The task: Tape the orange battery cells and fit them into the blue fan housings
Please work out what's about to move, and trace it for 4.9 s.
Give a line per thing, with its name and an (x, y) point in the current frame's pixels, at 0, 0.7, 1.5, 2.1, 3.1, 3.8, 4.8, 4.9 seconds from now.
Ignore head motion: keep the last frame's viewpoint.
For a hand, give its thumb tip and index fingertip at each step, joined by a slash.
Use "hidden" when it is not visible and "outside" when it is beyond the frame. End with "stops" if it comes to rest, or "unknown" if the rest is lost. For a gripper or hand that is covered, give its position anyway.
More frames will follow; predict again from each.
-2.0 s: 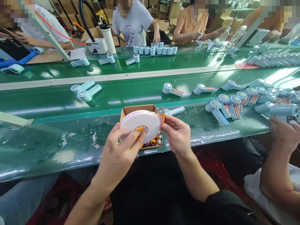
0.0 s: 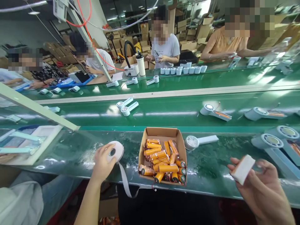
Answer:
white foam tape roll: (114, 152) (112, 151) (111, 150) (111, 150) (135, 173) (148, 184) (153, 169) (153, 169)
orange battery cell: (243, 169) (189, 109) (197, 123) (204, 137) stops
orange battery cell: hidden hidden hidden hidden (173, 177) (174, 192) (179, 179) (178, 178)
light blue fan housing: (129, 109) (145, 111) (166, 115) (198, 134) stops
right hand: (244, 166)/(252, 162) (190, 114)/(194, 109) (169, 122)/(168, 118) (169, 139)/(167, 137) (164, 184)/(158, 156) (166, 203)/(160, 182) (174, 190)/(175, 167) (174, 187)/(175, 165)

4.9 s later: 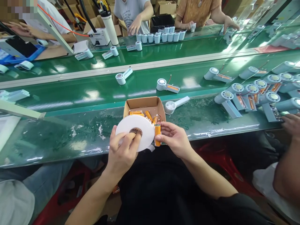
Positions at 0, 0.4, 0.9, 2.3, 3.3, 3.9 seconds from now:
white foam tape roll: (135, 133) (145, 134) (101, 132) hidden (90, 135) (90, 135)
orange battery cell: (157, 134) (166, 121) (198, 92) (197, 106) (157, 81) hidden
light blue fan housing: (124, 76) (124, 76) (124, 76) (147, 73) (151, 78) (154, 76)
left hand: (134, 139)/(144, 132) (141, 139)/(152, 132) (109, 137)/(110, 132) (140, 82)/(142, 81) (152, 80)/(152, 81) (148, 79)/(150, 74)
right hand: (153, 139)/(155, 126) (162, 121)/(162, 112) (198, 89)/(197, 81) (197, 98)/(200, 94) (155, 84)/(154, 82) (155, 87)/(154, 84)

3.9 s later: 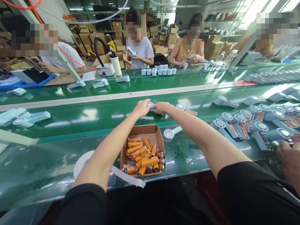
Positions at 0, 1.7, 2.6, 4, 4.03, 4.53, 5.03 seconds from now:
white foam tape roll: (86, 166) (119, 174) (144, 174) hidden hidden hidden hidden
orange battery cell: hidden (153, 148) (165, 148) (206, 134) (205, 134) (172, 110) (162, 110)
light blue fan housing: (153, 107) (169, 105) stops
light blue fan housing: (172, 133) (172, 133) (172, 133) (166, 113) (163, 112) (154, 113) (157, 112)
left hand: (148, 107)/(150, 102) (113, 192)/(116, 184) (161, 190)/(152, 178) (165, 119)/(165, 114) (163, 118)/(163, 114) (150, 118)/(150, 116) (155, 109)/(155, 111)
right hand: (154, 113)/(153, 110) (147, 157)/(145, 149) (166, 149)/(165, 143) (213, 130)/(209, 125) (211, 129)/(207, 124) (171, 109)/(172, 103) (160, 112)/(159, 107)

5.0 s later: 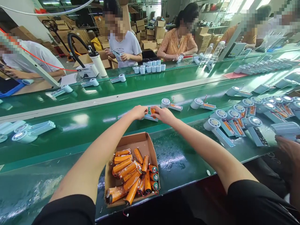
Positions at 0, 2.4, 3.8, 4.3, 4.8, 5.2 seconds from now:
white foam tape roll: hidden (81, 212) (116, 199) (77, 193) (68, 196) (68, 196)
orange battery cell: (153, 112) (194, 109) stops
orange battery cell: hidden outside (133, 220) (223, 136) (276, 174) (288, 190)
light blue fan housing: (148, 116) (188, 108) stops
left hand: (145, 113)/(146, 115) outside (121, 216)/(121, 208) (84, 208)/(80, 199) (202, 152)/(202, 139) (205, 128)/(207, 131)
right hand: (151, 115)/(149, 110) outside (135, 204)/(135, 181) (198, 135)/(195, 124) (277, 176)/(286, 169) (295, 192)/(290, 179)

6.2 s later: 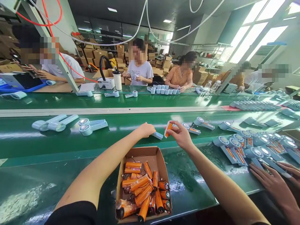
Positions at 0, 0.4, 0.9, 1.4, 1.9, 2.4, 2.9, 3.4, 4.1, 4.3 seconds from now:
white foam tape roll: (69, 206) (69, 206) (69, 206) (69, 206) (69, 206) (74, 206) (107, 200) (117, 206) (134, 210) (141, 209)
orange battery cell: (169, 129) (162, 128) (167, 131) (173, 134) (182, 137) (195, 142) stops
orange battery cell: hidden hidden hidden hidden hidden hidden (143, 167) (147, 222) outside (189, 212)
light blue fan housing: (154, 134) (155, 134) (159, 134) (162, 132) (163, 133) (189, 139) stops
left hand: (146, 135)/(151, 136) (152, 136)/(153, 136) (156, 132)/(157, 132) (157, 129)/(158, 129) (115, 151)/(116, 147) outside/(74, 214) (109, 220)/(107, 209) (114, 221)/(122, 212) outside/(143, 223) outside/(151, 216)
right hand: (166, 131)/(167, 123) (160, 129)/(160, 125) (163, 134)/(162, 131) (159, 138)/(158, 134) (163, 134)/(161, 134) (131, 160)/(131, 151) (139, 168)/(142, 158) (142, 218)/(145, 187) outside/(160, 193) (171, 208)/(168, 188)

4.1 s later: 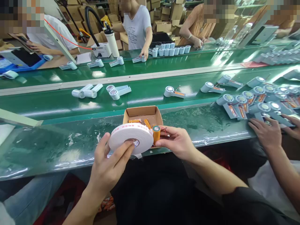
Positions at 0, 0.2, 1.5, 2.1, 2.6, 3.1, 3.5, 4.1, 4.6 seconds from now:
white foam tape roll: (131, 139) (136, 140) hidden (92, 141) (92, 141) (92, 146) (111, 145) (117, 142) (137, 147)
orange battery cell: (156, 135) (166, 133) (170, 98) (147, 96) (149, 97) (154, 100) stops
orange battery cell: hidden hidden hidden hidden hidden (133, 123) (143, 124) (157, 136) (174, 150)
light blue fan housing: (120, 92) (120, 92) (142, 100) (143, 98) (147, 96) stops
left hand: (123, 150)/(136, 145) (141, 150)/(143, 142) (138, 103)/(140, 103) (144, 95)/(145, 96) (136, 93)/(138, 92) (95, 157)/(94, 150) (113, 156)/(115, 148) (116, 153)/(120, 145) (131, 156)/(141, 151)
right hand: (155, 145)/(150, 131) (158, 138)/(159, 130) (168, 101)/(171, 93) (146, 102)/(145, 99) (149, 101)/(149, 100) (131, 125)/(130, 124) (138, 130)/(146, 122) (143, 169)/(150, 171) (167, 156)/(161, 119)

